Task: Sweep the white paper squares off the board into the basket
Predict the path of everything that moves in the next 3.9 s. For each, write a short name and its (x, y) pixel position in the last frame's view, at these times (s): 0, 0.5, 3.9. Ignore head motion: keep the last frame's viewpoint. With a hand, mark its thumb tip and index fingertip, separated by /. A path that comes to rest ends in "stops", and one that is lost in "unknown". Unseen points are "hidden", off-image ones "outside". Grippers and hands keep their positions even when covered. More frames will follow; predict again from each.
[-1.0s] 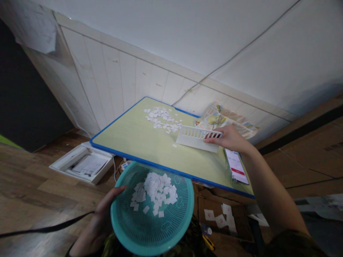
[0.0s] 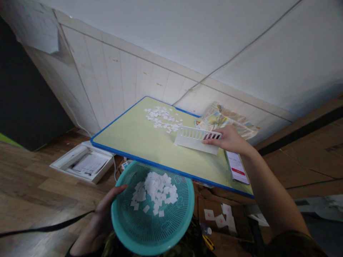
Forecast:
right hand: (205, 143)/(205, 141) (207, 148)/(208, 148) (211, 141)/(213, 143)

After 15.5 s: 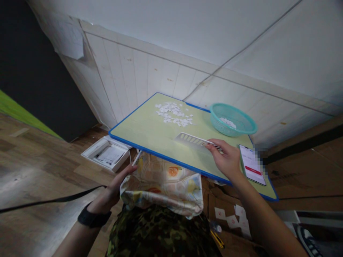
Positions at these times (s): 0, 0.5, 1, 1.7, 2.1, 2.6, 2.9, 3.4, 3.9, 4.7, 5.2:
white slotted plastic scraper: (197, 143) (202, 152) (200, 155) (199, 156) (198, 154) (191, 144) (190, 157) (203, 129) (193, 131) (194, 150) (193, 153)
right hand: (208, 146)/(207, 144) (217, 154)/(216, 152) (215, 158)/(213, 157) (216, 156)/(215, 155) (213, 155)/(212, 154) (204, 147)/(202, 145) (207, 160)/(205, 158) (211, 130)/(211, 128) (201, 133)/(200, 131) (207, 152)/(206, 150) (208, 157)/(206, 156)

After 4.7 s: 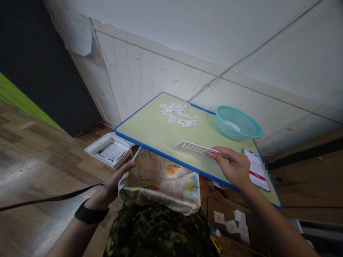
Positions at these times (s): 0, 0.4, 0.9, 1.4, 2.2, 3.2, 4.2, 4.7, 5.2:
white slotted plastic scraper: (199, 151) (199, 155) (197, 160) (194, 151) (189, 146) (192, 151) (213, 119) (208, 123) (201, 125)
patterned fabric-lined rectangular basket: (160, 181) (160, 181) (160, 182) (158, 180) (158, 180) (159, 180) (166, 186) (170, 187) (170, 188)
left hand: (137, 164)/(138, 165) (138, 164)/(138, 167) (137, 164)/(140, 167) (133, 163)/(136, 167) (133, 163)/(135, 165) (133, 167)/(135, 166) (144, 176)/(147, 175) (150, 174)/(153, 169) (148, 175)/(152, 171)
right hand: (213, 154)/(212, 153) (213, 159)/(211, 158) (214, 162)/(213, 161) (206, 154)/(205, 153) (200, 149)/(198, 147) (208, 155)/(206, 153) (218, 123)/(219, 125) (213, 127)/(213, 130) (208, 129)/(207, 129)

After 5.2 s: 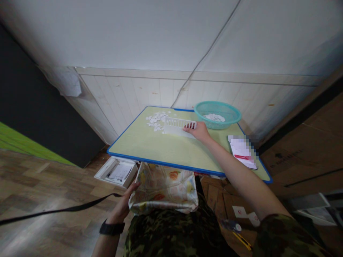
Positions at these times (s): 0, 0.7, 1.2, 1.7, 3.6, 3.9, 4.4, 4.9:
white slotted plastic scraper: (179, 127) (182, 120) (182, 120) (186, 116) (186, 124) (185, 125) (187, 129) (185, 128)
right hand: (185, 129)/(187, 128) (185, 121)/(188, 122) (185, 121)/(188, 121) (190, 118)/(194, 119) (191, 126)/(192, 126) (190, 126)/(190, 126) (195, 130)/(192, 128) (192, 129)/(189, 127)

